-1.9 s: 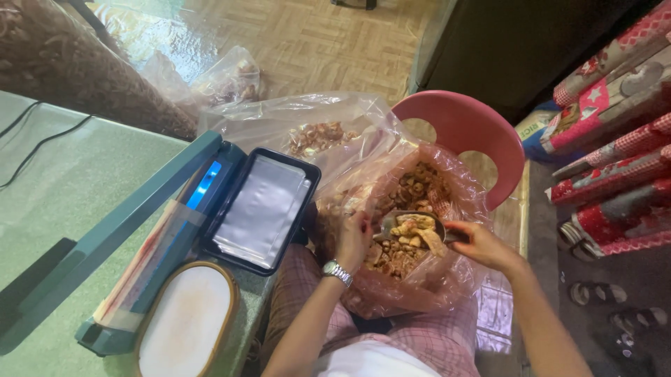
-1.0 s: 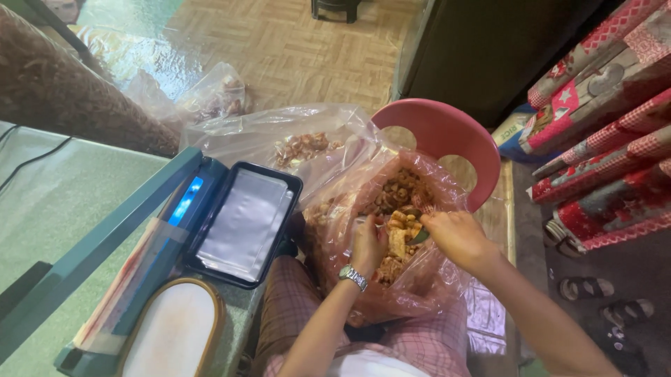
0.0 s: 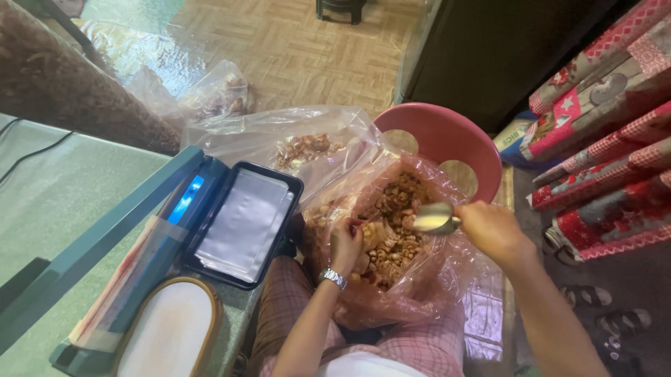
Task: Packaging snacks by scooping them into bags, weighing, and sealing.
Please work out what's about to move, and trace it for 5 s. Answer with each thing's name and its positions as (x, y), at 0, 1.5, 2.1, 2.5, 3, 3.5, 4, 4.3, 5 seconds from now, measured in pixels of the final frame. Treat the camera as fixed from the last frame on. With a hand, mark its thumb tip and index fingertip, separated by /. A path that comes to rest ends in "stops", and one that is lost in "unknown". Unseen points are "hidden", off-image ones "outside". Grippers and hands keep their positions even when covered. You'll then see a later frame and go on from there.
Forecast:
metal scoop: (435, 219) (382, 265) stops
small clear snack pouch: (371, 241) (348, 230) (330, 234) (336, 231) (356, 236) (365, 248) (360, 253) (356, 230) (313, 236)
golden crispy snack piece: hidden hidden hidden (370, 246) (398, 221) (366, 246) hidden hidden hidden
left hand: (358, 229)/(361, 224) (361, 263)/(355, 219) (351, 268)/(340, 237) (353, 274)/(352, 239) (357, 283)/(367, 235) (364, 287)/(372, 252) (337, 263)/(373, 235) (360, 261)/(367, 218) (329, 275)/(272, 213)
right hand: (468, 229)/(462, 228) (381, 198)/(382, 168) (364, 259)/(358, 245) (372, 254)/(371, 245) (423, 217)/(408, 209) (382, 259)/(384, 248) (378, 234)/(378, 230) (412, 196)/(391, 151) (375, 259)/(336, 225)

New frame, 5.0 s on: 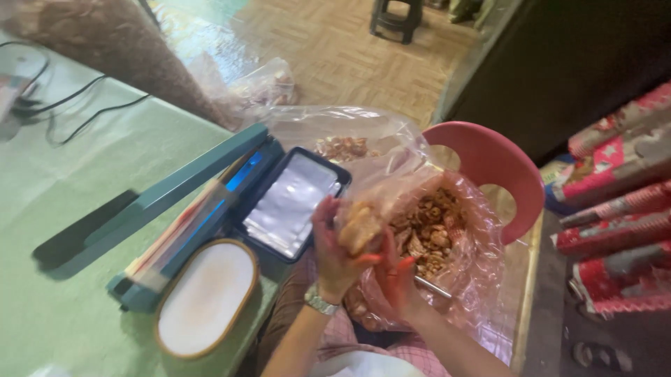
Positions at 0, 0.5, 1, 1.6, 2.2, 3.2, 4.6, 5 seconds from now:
small clear snack pouch: (360, 227) (202, 274) (189, 282) (181, 287) (159, 304) (220, 278) (209, 264) (209, 264)
teal heat sealer with lever arm: (166, 193) (166, 193) (166, 193) (166, 193) (166, 193) (166, 193) (201, 201) (206, 199)
left hand: (375, 264)/(327, 199) (242, 303)/(170, 258) (186, 317)/(155, 277) (179, 314)/(148, 277) (146, 298)/(143, 288) (167, 258)/(163, 264) (121, 237)/(128, 233) (128, 236)/(126, 227)
right hand: (415, 260)/(378, 223) (237, 266)/(208, 250) (229, 265)/(207, 254) (218, 272)/(195, 263) (182, 281)/(168, 273) (196, 234)/(202, 230) (80, 248)/(69, 213) (76, 245)/(71, 208)

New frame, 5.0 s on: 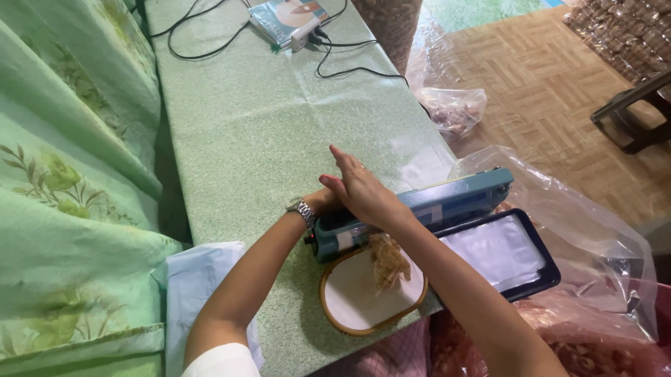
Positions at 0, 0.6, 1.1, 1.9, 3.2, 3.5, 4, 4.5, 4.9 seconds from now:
small clear snack pouch: (387, 262) (387, 262) (387, 262) (373, 258) (415, 273) (431, 302) (612, 278) hidden hidden
teal heat sealer with lever arm: (415, 203) (417, 203) (416, 204) (412, 204) (420, 190) stops
left hand: (321, 179)/(326, 172) (338, 199)/(333, 183) (352, 178)/(343, 192) (349, 179)/(338, 194) (401, 224)/(378, 182) (445, 325)/(426, 274) (471, 324)/(465, 284) (465, 298)/(474, 287) (436, 287)/(462, 265)
right hand: (322, 179)/(330, 145) (328, 170)/(340, 140) (369, 154)/(353, 135) (381, 251)/(376, 228) (425, 298)/(426, 269) (445, 350)/(446, 324) (595, 297)/(586, 280) (525, 317)/(534, 303) (461, 284)/(465, 279)

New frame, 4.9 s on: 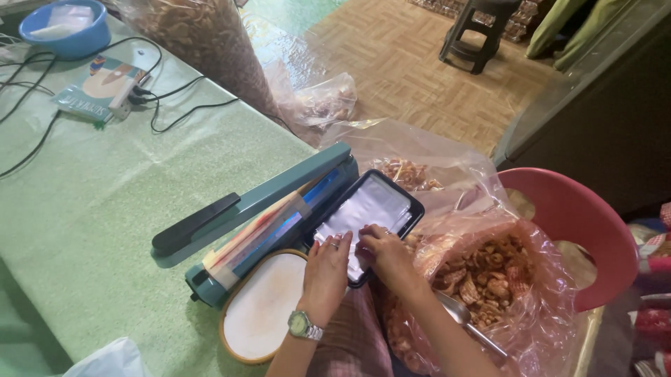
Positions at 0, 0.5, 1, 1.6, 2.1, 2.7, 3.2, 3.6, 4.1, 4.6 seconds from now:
metal scoop: (457, 312) (457, 312) (457, 312) (452, 307) (491, 274) (477, 273) (466, 287) (474, 296) (466, 297) (463, 306)
small clear snack pouch: (354, 246) (353, 240) (354, 232) (410, 325) (411, 327) (405, 319) (408, 322) (401, 314) (399, 309) (419, 300)
left hand: (340, 264)/(349, 235) (337, 246)/(340, 244) (349, 241)/(348, 243) (412, 316)/(403, 315) (409, 322)/(404, 317) (397, 309)/(396, 303) (405, 314)/(405, 309) (395, 308)/(392, 304) (393, 306)/(395, 300) (408, 294)/(410, 290)
right hand: (358, 251)/(359, 245) (366, 234)/(363, 235) (468, 286)/(471, 274) (466, 311)/(465, 300) (509, 298)/(508, 284) (498, 298)/(495, 293) (485, 303)/(481, 310) (487, 300)/(478, 297) (478, 307)/(465, 295) (488, 326)/(482, 309)

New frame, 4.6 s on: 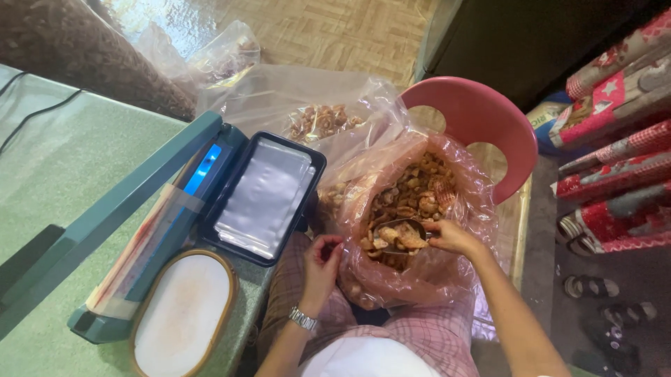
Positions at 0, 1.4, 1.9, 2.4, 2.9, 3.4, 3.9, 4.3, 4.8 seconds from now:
metal scoop: (403, 235) (424, 221) (438, 210) (400, 236) (396, 245) stops
small clear snack pouch: (353, 247) (405, 233) (396, 225) (382, 223) (388, 213) (377, 212) (403, 221) (409, 225) (403, 208)
left hand: (341, 246)/(342, 241) (397, 216)/(397, 212) (384, 214)/(384, 209) (376, 212)/(375, 208) (391, 206)/(380, 194) (394, 269)/(382, 215) (390, 270)/(389, 209) (399, 273)/(396, 209) (387, 239)/(379, 179)
right hand: (430, 244)/(422, 230) (448, 222)/(452, 228) (474, 209)/(473, 224) (428, 250)/(422, 231) (402, 231)/(402, 227) (411, 200)/(406, 208) (436, 227)/(440, 217) (433, 229)/(421, 212) (434, 200)/(431, 203)

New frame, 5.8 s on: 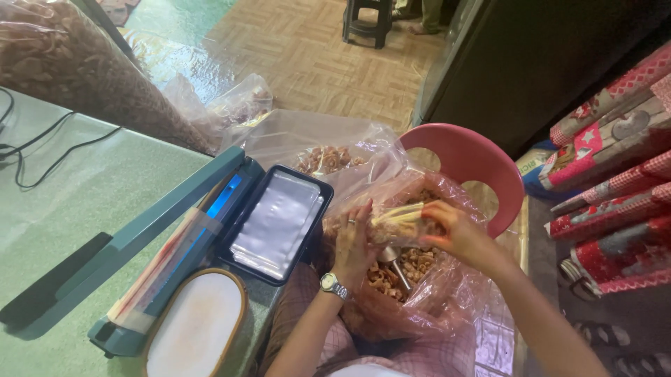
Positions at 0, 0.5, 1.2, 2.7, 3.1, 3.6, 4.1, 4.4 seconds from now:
small clear snack pouch: (397, 226) (405, 253) (408, 250) (361, 243) (369, 237) (376, 238) (370, 235) (368, 234)
golden crispy snack piece: hidden hidden hidden hidden (412, 221) (386, 228) hidden hidden
left hand: (388, 244)/(370, 202) (404, 280)/(405, 229) (399, 284)/(410, 238) (359, 268)/(372, 239) (382, 271)/(373, 223) (390, 268)/(378, 219) (379, 282)/(360, 216) (370, 265)/(344, 201)
right hand: (424, 246)/(414, 225) (422, 262)/(416, 251) (429, 252)/(418, 247) (409, 238)/(406, 236) (420, 230)/(422, 224) (400, 234)/(405, 224) (413, 205)/(396, 172) (367, 278)/(388, 210)

